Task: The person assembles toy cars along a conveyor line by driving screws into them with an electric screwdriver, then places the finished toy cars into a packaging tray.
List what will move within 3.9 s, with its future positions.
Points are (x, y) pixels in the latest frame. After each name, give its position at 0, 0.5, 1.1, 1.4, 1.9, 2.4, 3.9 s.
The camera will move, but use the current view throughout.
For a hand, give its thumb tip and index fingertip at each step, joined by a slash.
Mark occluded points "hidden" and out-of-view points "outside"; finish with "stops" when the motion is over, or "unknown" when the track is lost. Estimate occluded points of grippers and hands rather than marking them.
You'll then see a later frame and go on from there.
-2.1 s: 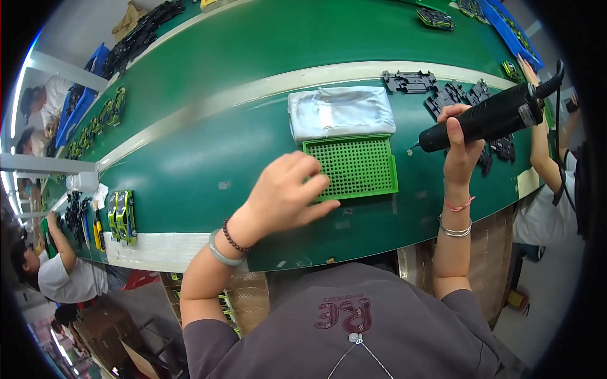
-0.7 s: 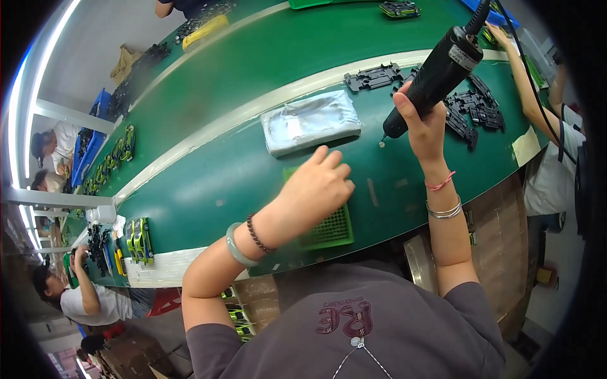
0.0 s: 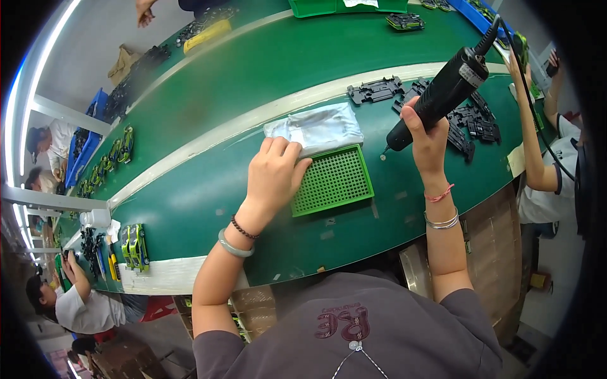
black electric screwdriver: (437, 99) (438, 106) (438, 110) (436, 107) (438, 113) (445, 105) (442, 113)
left hand: (307, 160)/(299, 153) (311, 163)/(300, 160) (311, 164)/(302, 160) (308, 166)/(298, 162) (359, 196)/(335, 185) (428, 224)/(403, 230) (386, 162)/(364, 155)
right hand: (403, 109)/(406, 112) (406, 115)/(409, 113) (404, 120)/(409, 115) (401, 118)/(408, 110) (394, 129)/(403, 121) (397, 120)/(405, 114) (399, 124)/(406, 121)

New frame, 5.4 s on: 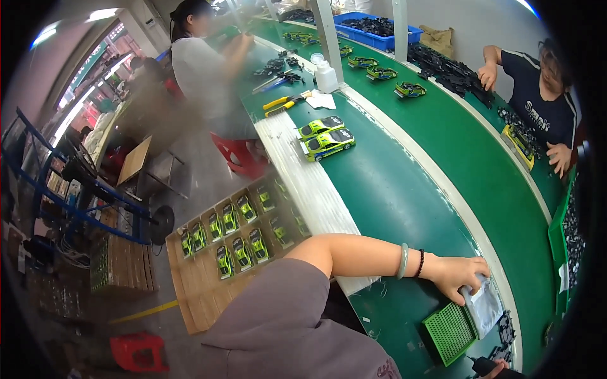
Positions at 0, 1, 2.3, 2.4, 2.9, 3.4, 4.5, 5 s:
black electric screwdriver: (495, 370) (499, 375) outside outside stops
right hand: (507, 347)/(505, 348) (503, 354)/(499, 355) (502, 366)/(498, 365) (502, 367)/(497, 365) (501, 366)/(498, 364) (501, 367)/(498, 364) stops

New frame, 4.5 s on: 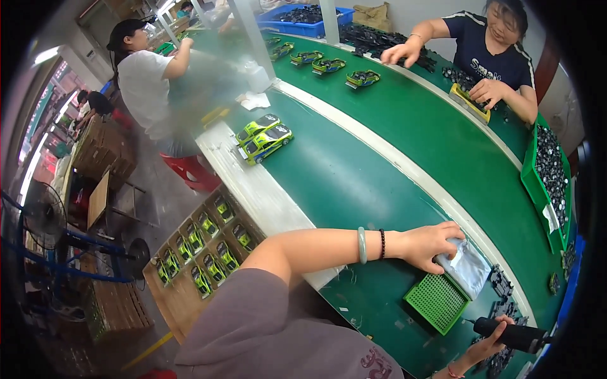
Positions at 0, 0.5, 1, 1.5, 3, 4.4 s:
black electric screwdriver: (511, 334) (508, 338) (505, 337) (502, 340) (523, 324) (543, 297)
lime green toy car: hidden (480, 163) (480, 163) (480, 163) (466, 263) (466, 263)
left hand: (438, 271)/(444, 257) (438, 272)/(446, 258) (434, 271)/(445, 258) (471, 220)/(478, 207) (448, 267)/(469, 261) (449, 267)/(470, 261)
right hand: (505, 322)/(502, 319) (502, 324)/(500, 322) (497, 332)/(507, 319) (487, 354)/(499, 320) (505, 358)/(504, 303) (529, 331)/(524, 271)

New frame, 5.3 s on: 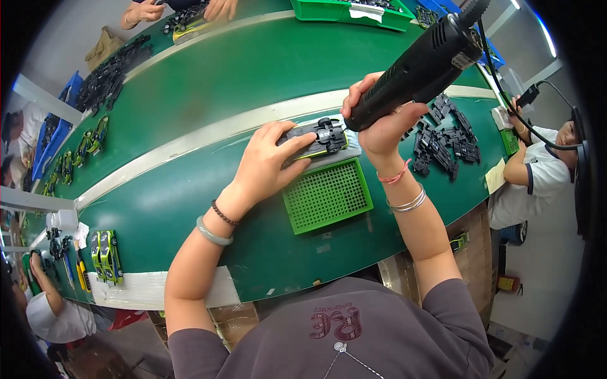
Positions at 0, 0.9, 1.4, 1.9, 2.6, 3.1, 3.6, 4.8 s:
black electric screwdriver: (413, 74) (384, 60) (433, 126) (425, 125) (445, 98) (302, 60) hidden (440, 142)
lime green toy car: (311, 140) (310, 141) (312, 140) (312, 142) (304, 142) (298, 146) (303, 142) (253, 81)
left hand: (303, 161)/(312, 136) (303, 160)/(311, 136) (305, 159)/(313, 135) (304, 159)/(313, 136) (280, 168)/(270, 128) (282, 169)/(279, 129) (278, 172)/(276, 131) (264, 60)/(256, 47)
right hand: (433, 116)/(360, 87) (409, 90)/(347, 89) (452, 165)/(385, 129) (438, 164)/(375, 133) (479, 148)/(374, 94) (329, 108)/(264, 105) unknown

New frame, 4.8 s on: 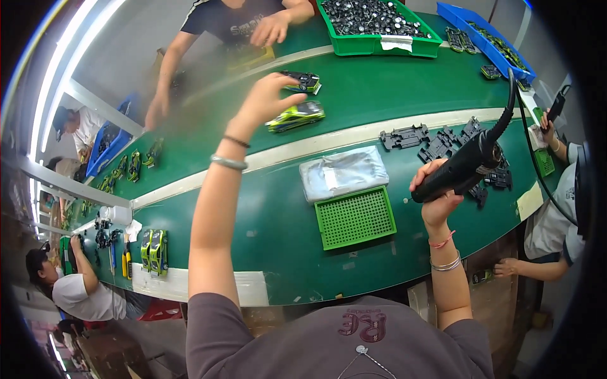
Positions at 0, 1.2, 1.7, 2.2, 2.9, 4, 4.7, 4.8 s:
black electric screwdriver: (457, 169) (456, 154) (439, 145) (419, 198) stops
lime green toy car: (296, 117) (132, 277) (225, 226) (284, 213) (311, 220) (314, 217) (301, 208) (287, 204)
left hand: (304, 98)/(297, 86) (143, 293)/(129, 284) (223, 245)/(207, 223) (270, 209)/(283, 193) (300, 214)/(306, 203) (288, 220)/(284, 194) (270, 211)/(301, 197) (262, 207)/(290, 194)
right hand: (465, 203)/(429, 171) (467, 174)/(432, 148) (443, 162)/(443, 167) (373, 201)/(378, 176) (312, 212)/(308, 205) (318, 215)/(310, 197) (328, 259)/(321, 190) (325, 278)/(310, 210)

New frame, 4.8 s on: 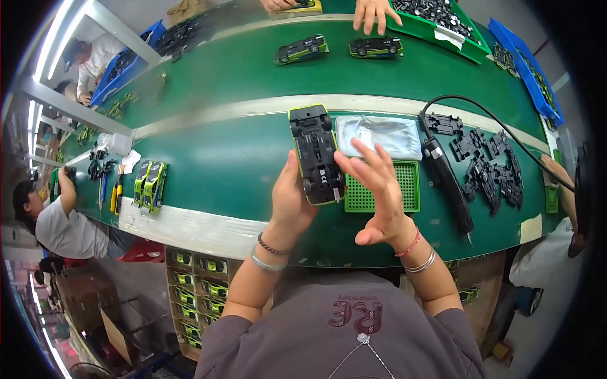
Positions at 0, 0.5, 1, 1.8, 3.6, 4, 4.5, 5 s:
black electric screwdriver: (448, 185) (448, 185) (448, 185) (448, 185) (448, 185) (448, 185) (443, 175) (490, 172)
lime green toy car: (317, 154) (308, 150) (311, 151) (331, 149) (177, 188) (167, 184) stops
lime green toy car: (301, 49) (301, 49) (301, 49) (301, 49) (301, 49) (301, 49) (334, 45) (375, 70)
left hand: (291, 151)/(324, 144) (280, 149)/(314, 139) (280, 152)/(316, 139) (300, 151)/(322, 133) (191, 188)/(170, 179) (178, 184)/(157, 179) (316, 64)/(313, 47) (353, 86)/(354, 68)
right hand: (357, 241)/(353, 163) (378, 251)/(364, 191) (337, 206)/(343, 173) (357, 175)/(360, 166) (455, 175)/(450, 160) (464, 180)/(464, 168) (446, 196)/(465, 183) (472, 188)/(470, 180)

